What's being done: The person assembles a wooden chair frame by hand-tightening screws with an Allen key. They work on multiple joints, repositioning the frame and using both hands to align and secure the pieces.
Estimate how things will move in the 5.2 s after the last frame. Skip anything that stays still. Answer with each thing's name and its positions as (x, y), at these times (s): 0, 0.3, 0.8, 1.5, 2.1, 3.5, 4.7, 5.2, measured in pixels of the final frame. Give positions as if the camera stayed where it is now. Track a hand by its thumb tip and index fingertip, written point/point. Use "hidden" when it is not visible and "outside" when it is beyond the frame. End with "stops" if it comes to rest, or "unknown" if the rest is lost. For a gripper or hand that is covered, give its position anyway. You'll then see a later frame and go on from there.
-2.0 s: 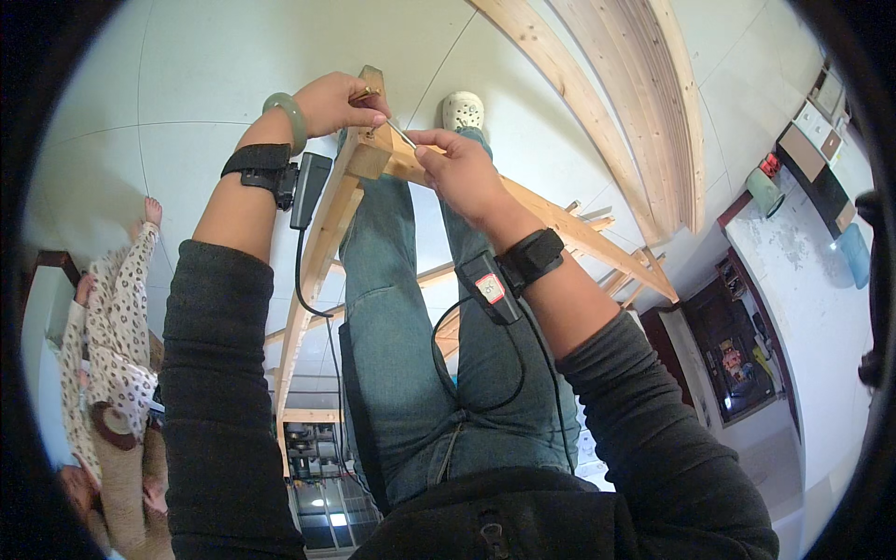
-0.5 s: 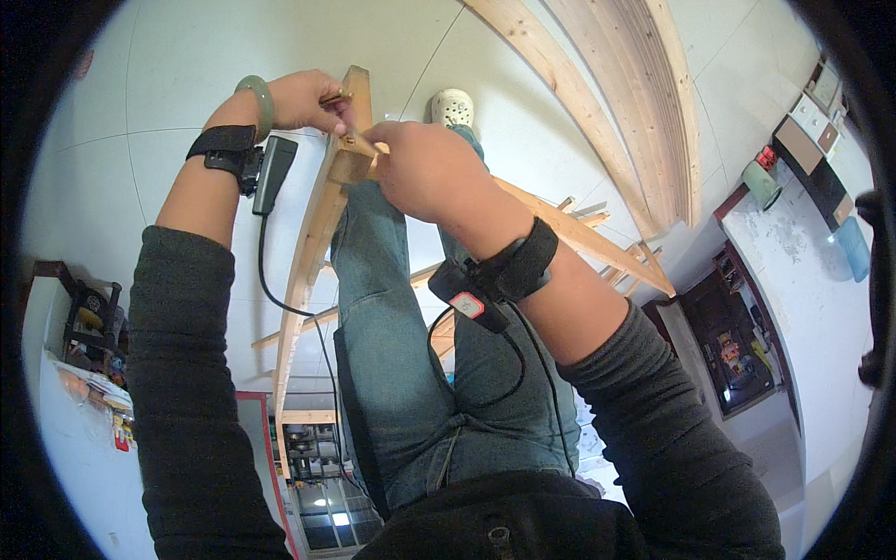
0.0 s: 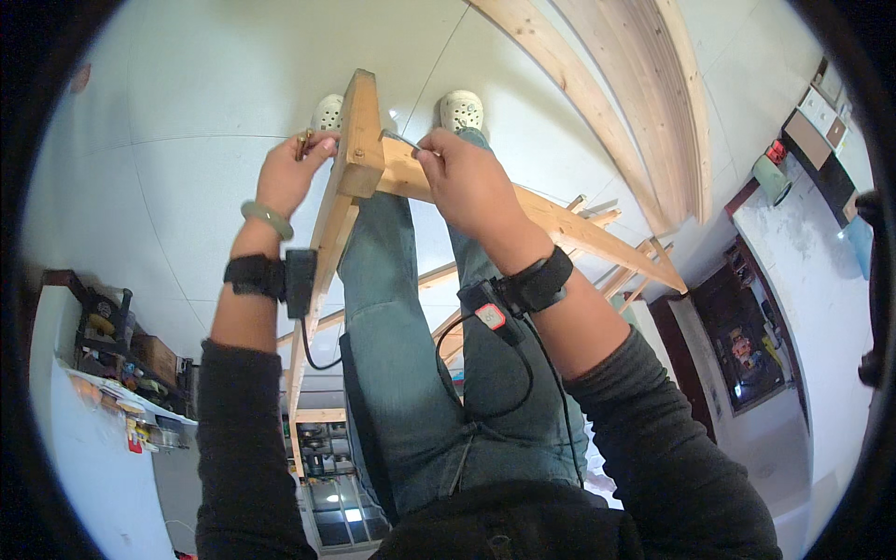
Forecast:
silver Allen key: (400, 139) (391, 146) (391, 156) (391, 149) (297, 156) (380, 84) hidden hidden
wooden frame: (360, 168) (361, 181) (362, 190) (367, 180) (358, 196) (385, 155) stops
bunch of brass screws: (302, 144) (314, 158) (315, 156) (318, 149) (315, 197) (336, 176) stops
left hand: (333, 142)/(335, 139) (344, 152)/(348, 147) (346, 155)/(347, 149) (341, 141)/(350, 141) (326, 184)/(331, 180) (337, 176)/(334, 172) stops
right hand: (430, 155)/(429, 148) (414, 159)/(412, 161) (417, 169)/(412, 170) (419, 160)/(414, 155) (332, 138)/(343, 150) (367, 96)/(387, 107) (394, 150)/(435, 170) (316, 119)/(341, 142)

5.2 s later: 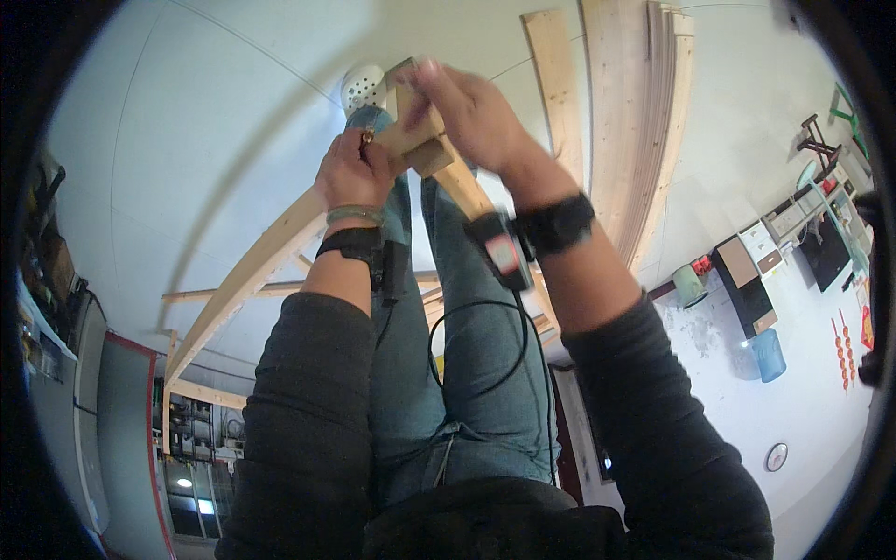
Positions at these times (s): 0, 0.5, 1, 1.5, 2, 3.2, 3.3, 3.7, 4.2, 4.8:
silver Allen key: hidden (457, 99) (470, 136) (433, 77) hidden (360, 33) (368, 33) (479, 133) (444, 144) (445, 143)
wooden frame: (424, 150) (424, 149) (419, 147) (413, 145) (410, 142) (405, 152) (415, 155) (427, 145) (403, 148) (400, 147)
bunch of brass screws: (365, 141) (411, 73) (418, 86) (393, 62) (357, 73) (344, 34) (347, 34) (391, 71) (414, 103) (419, 99)
left hand: (372, 143)/(365, 134) (421, 79)/(416, 84) (439, 106)/(430, 100) (405, 62)/(417, 72) (373, 71)/(380, 81) (365, 34)/(360, 30) (372, 39)/(367, 36) (440, 80)/(431, 63) (431, 116)/(423, 121) (434, 117)/(425, 116)
right hand: (426, 75)/(411, 109) (465, 74)/(448, 103) (481, 158)/(489, 163) (447, 22)/(432, 40) (428, 70)/(424, 77) (414, 150)/(423, 121) (458, 118)/(459, 101) (490, 162)/(469, 169) (454, 171)/(430, 183) (454, 171)/(437, 186)

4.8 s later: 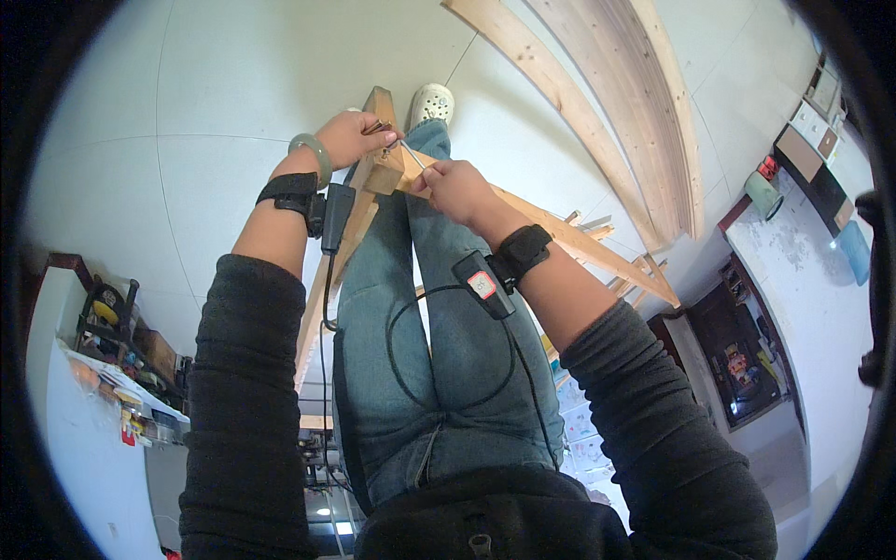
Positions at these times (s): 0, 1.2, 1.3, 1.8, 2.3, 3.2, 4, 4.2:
silver Allen key: (412, 154) (401, 128) (395, 123) (396, 71) (347, 91) (337, 93) (367, 113) (369, 112)
bunch of brass screws: (375, 129) (384, 124) (375, 124) (333, 124) (352, 128) (330, 142) (318, 98) (317, 96)
left hand: (392, 138)/(390, 139) (398, 145)/(389, 144) (395, 141)/(391, 140) (357, 126)/(358, 128) (372, 135)/(375, 132) (352, 142)/(356, 137) (342, 92)/(342, 99) (339, 91)/(344, 95)
right hand: (424, 175)/(420, 192) (392, 120)/(392, 118) (384, 106)/(384, 102) (402, 94)/(401, 94) (364, 109)/(368, 106) (360, 106)/(354, 103) (390, 130)/(399, 128) (400, 137)/(406, 141)

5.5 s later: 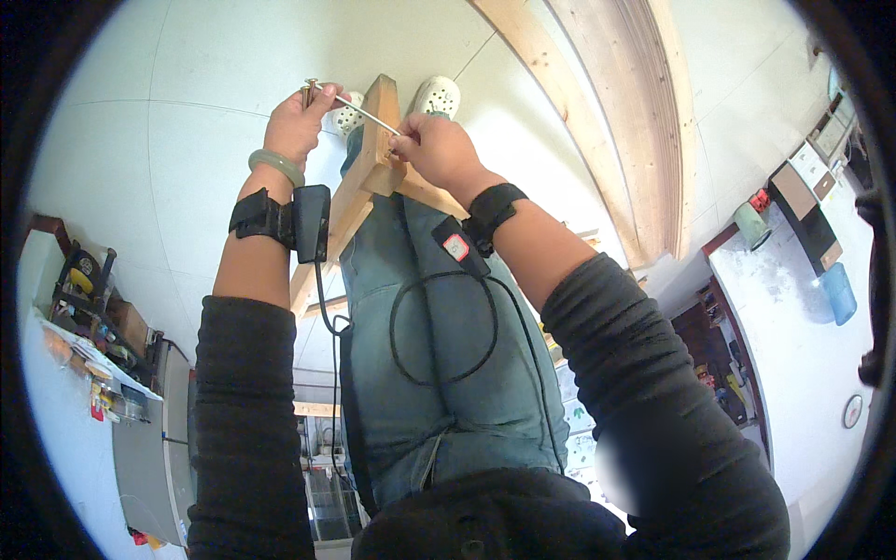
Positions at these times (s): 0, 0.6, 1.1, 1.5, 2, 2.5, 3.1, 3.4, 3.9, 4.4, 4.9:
silver Allen key: (370, 116) (411, 162) (426, 153) (404, 125) (416, 147) (362, 106) (412, 123) (389, 146) (409, 121) (434, 144) (419, 126)
bunch of brass screws: (309, 92) (430, 236) (408, 263) (308, 183) (313, 176) (320, 144) (339, 138) (319, 139) (344, 137) (320, 142) (319, 132)
left hand: (335, 84)/(340, 91) (429, 213)/(434, 195) (422, 267)/(408, 237) (330, 172)/(328, 167) (332, 168)/(332, 165) (338, 135)/(341, 134) (356, 133)/(361, 135) (334, 130)/(343, 134) (359, 134)/(363, 142) (337, 136)/(344, 137) (332, 117)/(346, 127)
right hand: (397, 144)/(403, 145) (397, 182)/(416, 200) (432, 189)/(441, 193) (403, 108)/(390, 108) (433, 156)/(444, 182) (374, 122)/(373, 129) (396, 98)/(402, 120) (374, 148)/(362, 141) (399, 104)/(402, 120) (452, 143)/(460, 172) (371, 132)/(370, 141)

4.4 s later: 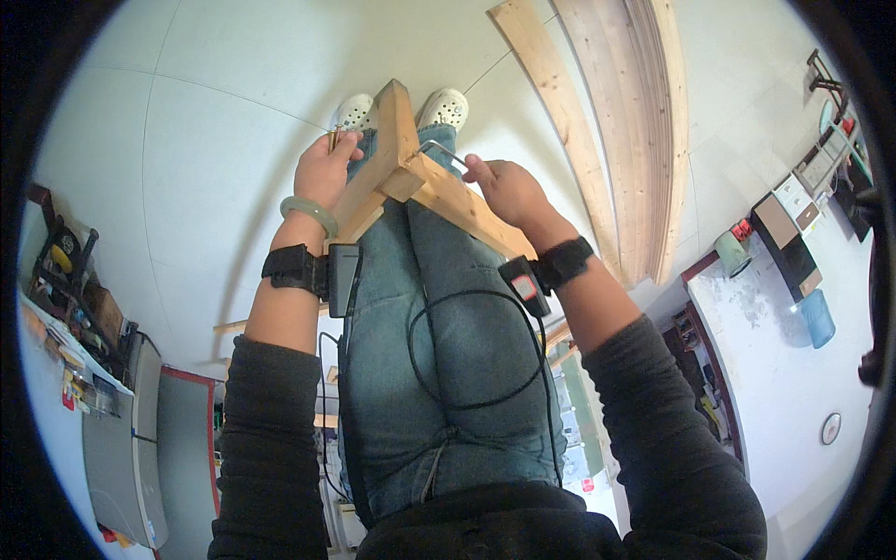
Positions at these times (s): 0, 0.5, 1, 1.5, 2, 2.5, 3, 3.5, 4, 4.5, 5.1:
silver Allen key: (449, 154) (436, 135) (423, 117) (442, 153) (370, 84) (452, 154) (357, 109) (437, 140) (433, 154) (400, 101) (434, 145)
bunch of brass screws: (335, 139) (336, 128) (378, 137) (382, 143) (372, 139) (390, 142) (384, 143) (388, 142) stops
left hand: (354, 135)/(358, 137) (352, 114)/(363, 127) (392, 142)/(390, 149) (401, 149)/(391, 156) (386, 144)/(393, 152) (409, 151)/(397, 155) (411, 155)/(401, 154) (409, 158)/(402, 160) stops
right hand: (470, 156)/(471, 185) (398, 133)/(392, 144) (427, 101)/(416, 125) (454, 173)/(452, 183) (381, 95)/(383, 106) (474, 169)/(475, 190) (369, 77)/(371, 128) (454, 118)/(439, 146) (441, 166)/(437, 182) (382, 77)/(384, 93) (447, 142)/(436, 167)

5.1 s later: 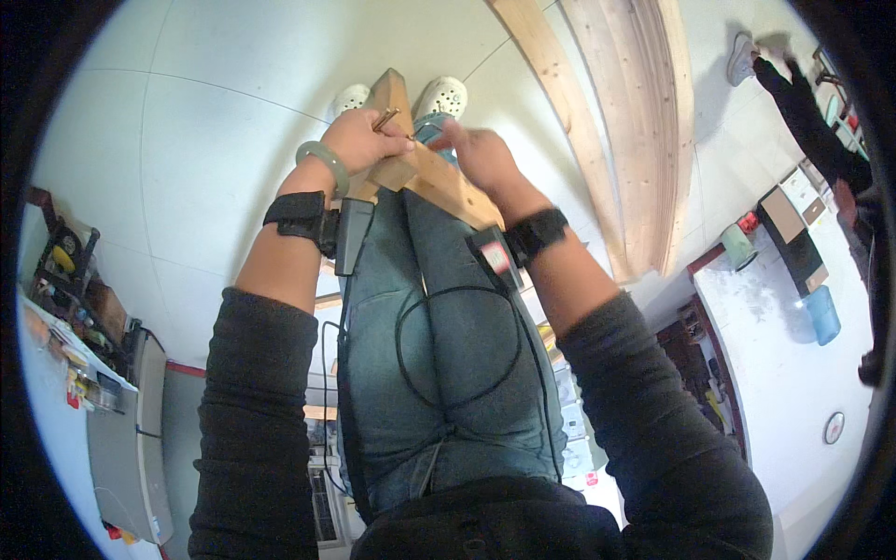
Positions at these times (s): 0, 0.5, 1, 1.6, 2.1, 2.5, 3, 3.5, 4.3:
silver Allen key: (433, 126) (423, 111) (414, 96) (472, 82) (452, 91) (437, 99) (398, 74) (354, 51) (365, 77)
wooden frame: (393, 169) (395, 171) (396, 170) (409, 124) (393, 141) (392, 143) (387, 146) (390, 146) (395, 150)
bunch of brass screws: (385, 119) (390, 123) (397, 123) (416, 63) (398, 78) (385, 90) (384, 90) (381, 95) hidden
single brass screw: (412, 137) hidden hidden hidden hidden (412, 110) hidden hidden (417, 116)
left hand: (407, 145)/(396, 141) (416, 148)/(407, 139) (410, 145)/(400, 144) (436, 100)/(414, 94) (410, 113)/(401, 106) (415, 111)/(399, 117) (414, 115)/(402, 113) (407, 109)/(403, 104) (407, 118)/(402, 106)
right hand: (446, 122)/(435, 149) (417, 107)/(399, 155) (422, 71)/(406, 107) (488, 82)/(487, 117) (386, 30)/(372, 74) (474, 87)/(453, 123) (431, 90)/(415, 120) (394, 45)/(383, 82) (389, 44)/(382, 75)

